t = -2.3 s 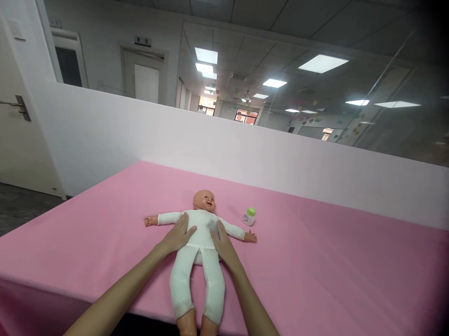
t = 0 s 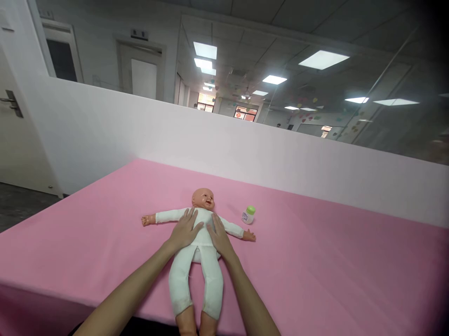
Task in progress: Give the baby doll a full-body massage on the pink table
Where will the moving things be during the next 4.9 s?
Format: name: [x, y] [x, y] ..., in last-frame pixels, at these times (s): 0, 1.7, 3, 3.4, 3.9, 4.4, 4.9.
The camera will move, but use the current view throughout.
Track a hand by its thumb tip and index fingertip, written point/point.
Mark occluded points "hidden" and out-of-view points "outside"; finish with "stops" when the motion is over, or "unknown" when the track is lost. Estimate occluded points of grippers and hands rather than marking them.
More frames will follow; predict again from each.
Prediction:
left hand: [203, 223]/[197, 212] [156, 321]/[163, 297] unknown
right hand: [207, 224]/[212, 213] [253, 223]/[250, 231] [249, 221]/[249, 232] [227, 210]/[227, 211] [225, 211]/[225, 214] [248, 222]/[248, 232] [219, 211]/[222, 221]

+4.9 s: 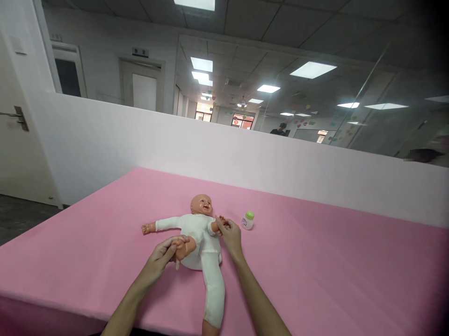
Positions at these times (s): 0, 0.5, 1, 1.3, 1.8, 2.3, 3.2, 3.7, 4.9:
left hand: [178, 243]/[187, 240] [151, 258]/[162, 255] [137, 279]/[149, 272] [176, 249]/[186, 247] [156, 274]/[169, 270] [142, 283]/[154, 275] [149, 287]/[161, 280] [149, 273]/[161, 268] [146, 297]/[159, 288]
right hand: [217, 217]/[220, 226] [239, 218]/[240, 227] [242, 220]/[242, 228] [218, 217]/[220, 226] [239, 220]/[239, 229] [241, 222]/[240, 231] [242, 224]/[243, 235] [236, 216]/[236, 226] [241, 218]/[241, 227]

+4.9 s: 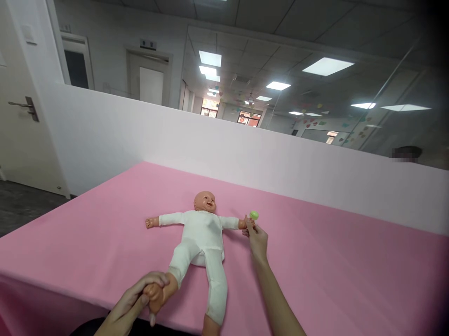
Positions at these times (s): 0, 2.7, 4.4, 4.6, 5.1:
left hand: [150, 291]/[162, 282] [164, 207]/[161, 207] [190, 211]/[187, 209] [200, 225]/[202, 224] [170, 207]/[168, 208]
right hand: [246, 218]/[245, 227] outside/[250, 313] [237, 303]/[234, 291] [221, 275]/[216, 267] [243, 317]/[241, 304]

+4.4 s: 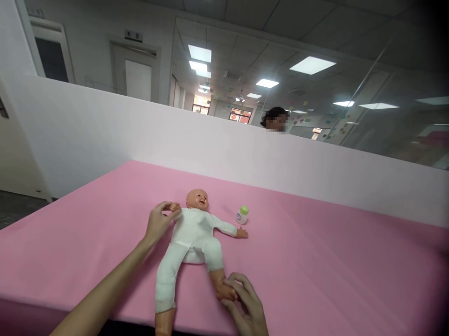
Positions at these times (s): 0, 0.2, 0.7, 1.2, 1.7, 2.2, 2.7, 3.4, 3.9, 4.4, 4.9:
left hand: [179, 209]/[177, 207] [191, 222]/[193, 221] [159, 205]/[157, 206] [167, 201]/[164, 201] [193, 220]/[195, 220] [153, 206]/[150, 210] [181, 205]/[179, 203] [163, 204]/[161, 204] [170, 204]/[168, 204] [190, 220]/[192, 220] [149, 209]/[147, 212]
right hand: [226, 296]/[223, 285] [211, 271]/[206, 263] [232, 309]/[230, 297] unknown

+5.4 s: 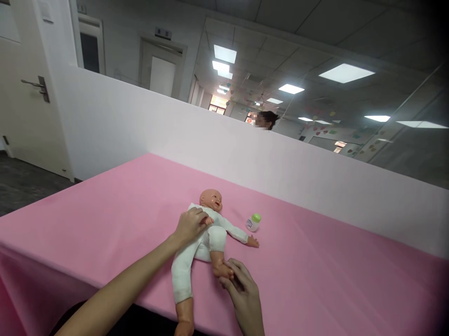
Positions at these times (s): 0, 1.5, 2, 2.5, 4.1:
left hand: [205, 219]/[207, 220] [204, 217]/[205, 217] [166, 199]/[162, 204] [161, 203]/[157, 203] [215, 199]/[207, 188]

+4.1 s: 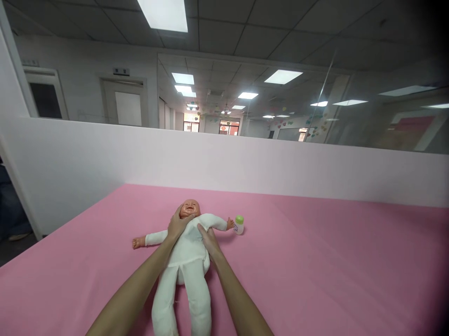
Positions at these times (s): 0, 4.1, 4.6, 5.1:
left hand: [194, 213]/[185, 204] [184, 235]/[186, 235] stops

